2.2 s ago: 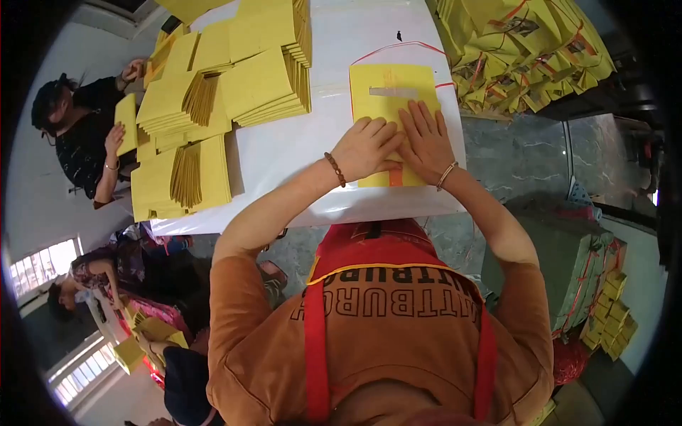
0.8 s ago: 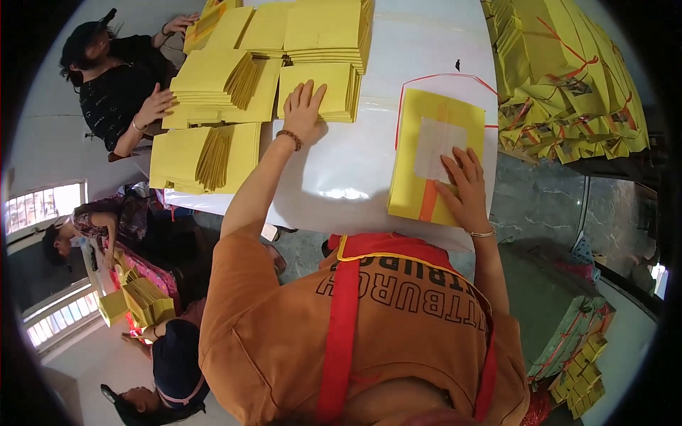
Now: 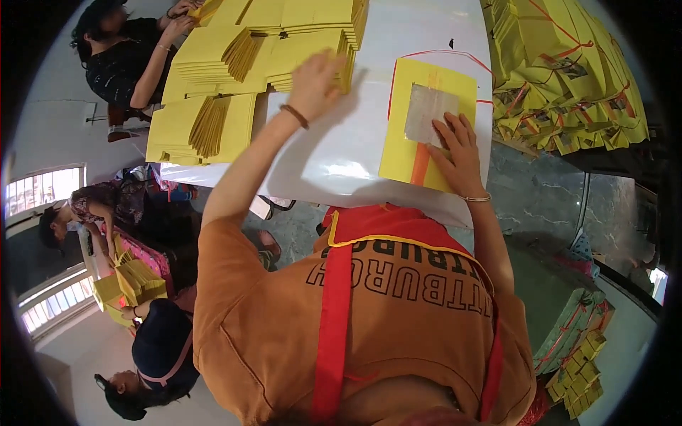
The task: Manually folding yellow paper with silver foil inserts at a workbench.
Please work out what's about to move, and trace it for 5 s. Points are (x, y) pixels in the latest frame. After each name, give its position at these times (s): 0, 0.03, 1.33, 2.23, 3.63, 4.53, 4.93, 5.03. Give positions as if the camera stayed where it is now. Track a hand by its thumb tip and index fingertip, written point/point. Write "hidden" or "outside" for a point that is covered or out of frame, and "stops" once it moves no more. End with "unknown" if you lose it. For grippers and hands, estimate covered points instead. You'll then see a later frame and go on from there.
left hand: (340, 95)/(348, 62) (357, 107)/(366, 76) (395, 153)/(394, 149) (395, 146)/(403, 131) (389, 133)/(384, 139) (402, 128)/(397, 99) (443, 165)/(449, 134) (441, 167)/(447, 135)
right hand: (432, 148)/(436, 123) (433, 148)/(436, 123) (471, 132)/(451, 129) (451, 148)/(453, 126) (454, 147)/(460, 137) (455, 145)/(461, 135) (455, 150)/(461, 138) (453, 148)/(465, 132)

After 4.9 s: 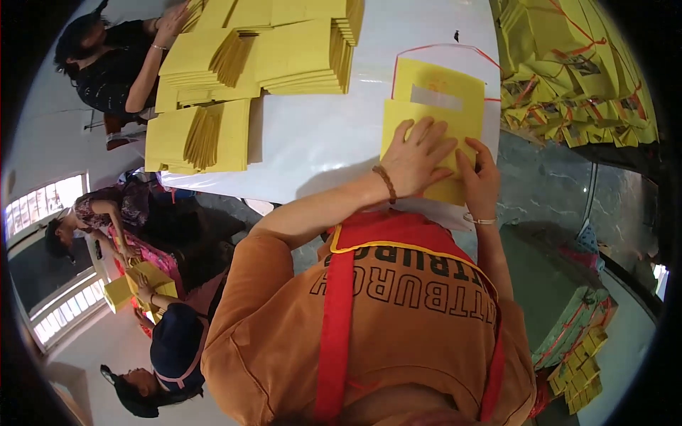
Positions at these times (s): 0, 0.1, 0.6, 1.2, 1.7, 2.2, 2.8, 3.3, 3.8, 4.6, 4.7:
yellow foil paper packet: (430, 138) (428, 138) (428, 137) (431, 135) (428, 140) (427, 136) (428, 138) (431, 130) (292, 47) (303, 52) (305, 52)
left hand: (447, 173)/(454, 141) (445, 174)/(452, 141) (430, 166)/(441, 133) (421, 178)/(435, 124) (424, 176)/(437, 126) (420, 173)/(434, 147) (421, 169)/(434, 148) (424, 149)/(443, 131) (283, 63)/(298, 42) (311, 82)/(307, 53) (311, 81)/(307, 53)
right hand: (460, 156)/(466, 143) (458, 156)/(471, 138) (424, 161)/(443, 124) (413, 157)/(429, 124) (437, 142)/(457, 110) (497, 128)/(487, 107) (430, 163)/(438, 132) (453, 152)/(462, 123) (459, 145)/(463, 123) (433, 145)/(435, 130) (433, 145)/(435, 130)

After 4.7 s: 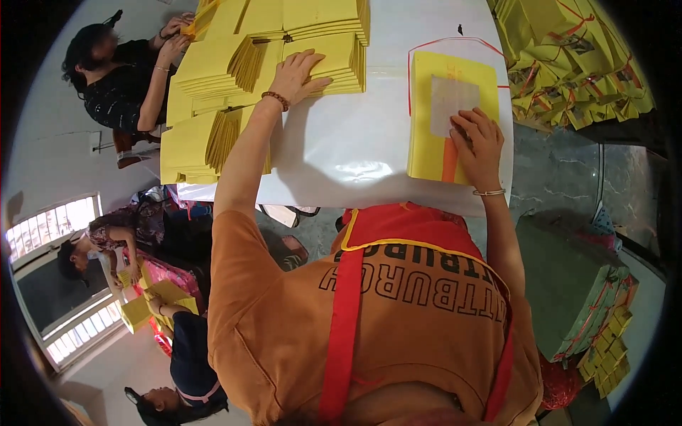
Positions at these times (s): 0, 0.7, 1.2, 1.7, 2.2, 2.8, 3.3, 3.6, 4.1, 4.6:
left hand: (328, 82)/(321, 56) (325, 77)/(320, 57) (325, 81)/(323, 59) (327, 85)/(330, 56) (323, 87)/(328, 54) (342, 92)/(340, 56) (333, 85)/(330, 56) (338, 89)/(333, 58) (333, 88)/(328, 53) (344, 92)/(342, 63)

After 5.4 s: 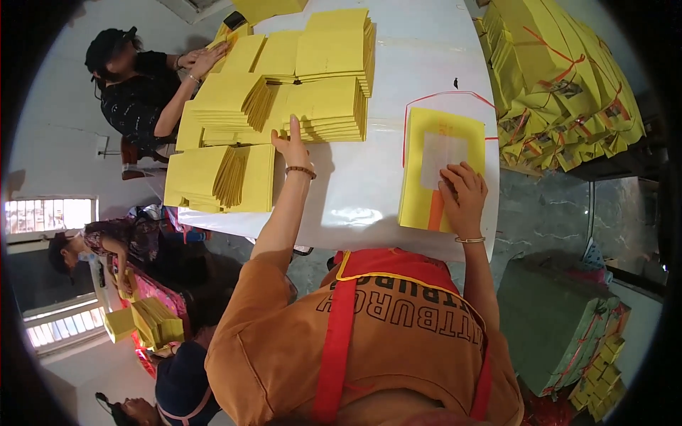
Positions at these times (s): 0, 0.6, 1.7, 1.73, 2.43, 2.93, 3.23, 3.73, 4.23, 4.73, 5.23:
stack of folded yellow papers: (329, 109) (328, 108) (335, 83) stops
yellow foil paper packet: (325, 98) (324, 97) (331, 74) (333, 73) (329, 66) (329, 66) (329, 66) hidden hidden hidden hidden
left hand: (293, 119)/(273, 131) (316, 110)/(293, 130) (327, 76)/(297, 106) (328, 75)/(298, 106) (343, 106)/(344, 108) (392, 161)/(405, 156) (395, 167)/(403, 161) (395, 171)/(404, 162) (420, 231)/(433, 208) (421, 215)/(421, 212) (419, 212)/(420, 207)
right hand: (443, 186)/(445, 173) (445, 185)/(447, 172) (446, 187)/(447, 174) (446, 187)/(447, 175) (446, 185)/(448, 174) (489, 177)/(486, 161) (490, 184)/(474, 169) (489, 181)/(475, 167) (463, 200)/(457, 194) (485, 193)/(463, 196) (488, 190)/(463, 193)

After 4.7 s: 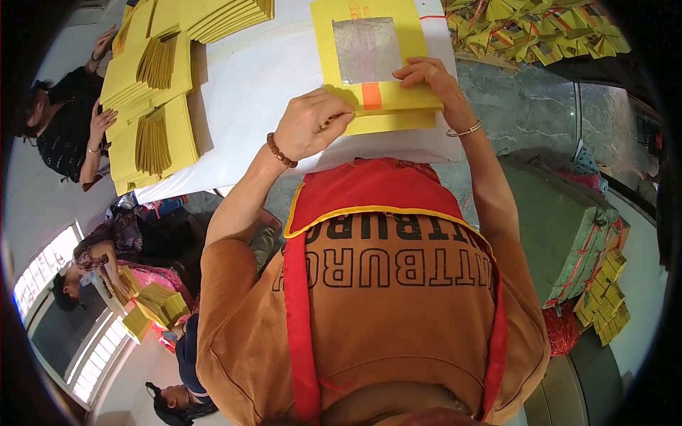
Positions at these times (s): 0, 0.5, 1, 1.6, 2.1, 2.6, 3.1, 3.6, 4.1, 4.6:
yellow foil paper packet: (372, 60) (371, 60) (371, 60) (372, 62) (373, 64) (373, 61) (372, 60) (371, 86) (373, 70) (372, 72)
left hand: (348, 115)/(348, 112) (345, 113)/(346, 107) (342, 109)/(342, 110) (340, 96)/(343, 100) (340, 99)/(344, 103) (334, 95)/(345, 99) (331, 86)/(348, 65) (336, 123)/(342, 108) (332, 90)/(335, 94) (334, 82)/(333, 92)
right hand: (429, 75)/(404, 84) (432, 71)/(403, 81) (431, 68)/(401, 79) (406, 97)/(399, 77) (406, 95)/(399, 79) (410, 94)/(401, 80) (413, 89)/(406, 75) (415, 125)/(411, 113) (404, 86)/(407, 57) (401, 77)/(407, 53)

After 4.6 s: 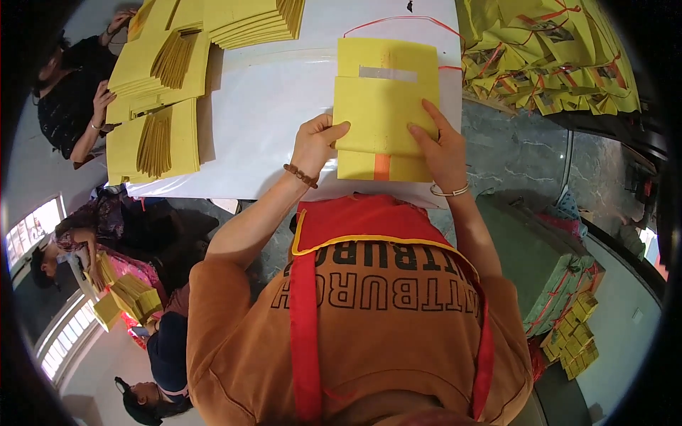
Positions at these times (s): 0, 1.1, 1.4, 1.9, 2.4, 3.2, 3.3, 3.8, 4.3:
yellow foil paper packet: (386, 116) (391, 115) (390, 112) (386, 111) (385, 112) (375, 118) (350, 116) (244, 74) (248, 74)
left hand: (349, 122)/(347, 132) (398, 142)/(408, 112) (384, 137)/(396, 107) (373, 156)/(375, 101) (374, 159)/(375, 100) (383, 131)/(396, 107) (356, 113)/(374, 92) (254, 87)/(259, 70) (273, 96)/(261, 76)
right hand: (412, 127)/(422, 103) (400, 134)/(414, 102) (372, 139)/(390, 97) (365, 134)/(384, 96) (384, 124)/(392, 90) (442, 107)/(448, 78) (448, 108)/(455, 79) (404, 126)/(404, 105) (405, 129)/(404, 111)

